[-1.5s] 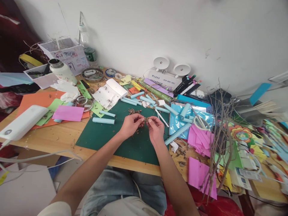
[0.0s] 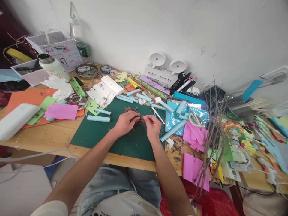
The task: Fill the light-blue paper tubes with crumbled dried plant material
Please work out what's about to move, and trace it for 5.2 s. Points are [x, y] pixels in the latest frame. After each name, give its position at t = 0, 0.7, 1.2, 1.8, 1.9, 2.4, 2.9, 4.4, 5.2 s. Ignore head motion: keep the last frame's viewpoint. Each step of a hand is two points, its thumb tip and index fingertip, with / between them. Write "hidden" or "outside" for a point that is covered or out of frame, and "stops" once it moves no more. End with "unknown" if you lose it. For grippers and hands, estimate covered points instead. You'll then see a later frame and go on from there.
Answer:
left hand: [138, 117]/[141, 116] [139, 117]/[141, 116] [140, 118]/[141, 115] [139, 116]/[139, 115] [139, 116]/[139, 115] [137, 113]/[138, 115] [139, 116]/[139, 118] [135, 117]/[137, 114] [132, 116]/[135, 116]

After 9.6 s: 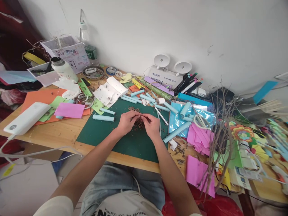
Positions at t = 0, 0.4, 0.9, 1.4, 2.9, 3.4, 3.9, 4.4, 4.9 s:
left hand: [139, 115]/[141, 115] [139, 114]/[140, 114] [138, 114]/[139, 117] [132, 112]/[134, 113] [140, 116]/[140, 115] [141, 117]/[142, 117] [140, 116]/[141, 118] [139, 115]/[142, 113] [140, 118]/[141, 117]

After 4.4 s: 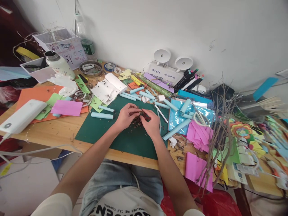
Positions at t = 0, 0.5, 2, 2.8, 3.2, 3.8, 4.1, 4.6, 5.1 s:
left hand: [139, 113]/[142, 111] [140, 116]/[141, 115] [142, 115]/[142, 114] [142, 115]/[143, 112] [142, 114]/[144, 113] [141, 115]/[143, 114] [139, 113]/[139, 111] [131, 113]/[132, 110] [129, 118]/[131, 120]
right hand: [142, 116]/[141, 109] [141, 115]/[140, 115] [144, 115]/[142, 116] [143, 114]/[142, 113] [143, 114]/[142, 114] [144, 114]/[142, 115] [146, 113]/[144, 114] [150, 112]/[146, 114] [145, 117]/[140, 116]

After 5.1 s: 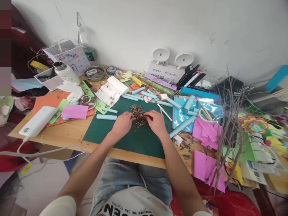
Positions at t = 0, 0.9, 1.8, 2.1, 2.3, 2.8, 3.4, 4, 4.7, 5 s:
left hand: [132, 118]/[133, 120] [135, 118]/[137, 114] [144, 114]/[144, 113] [142, 113]/[141, 112] [142, 114]/[140, 112] [143, 115]/[141, 112] [142, 114]/[142, 113] [141, 120]/[143, 120] [144, 118]/[146, 113] [143, 116]/[145, 115]

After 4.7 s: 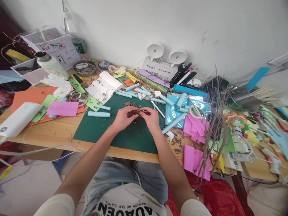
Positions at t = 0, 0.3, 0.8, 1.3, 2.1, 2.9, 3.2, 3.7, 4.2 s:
left hand: [138, 115]/[140, 110] [137, 113]/[139, 112] [133, 112]/[135, 111] [136, 114]/[138, 110] [133, 112]/[138, 108] [135, 111]/[136, 108] [133, 114]/[135, 111] stops

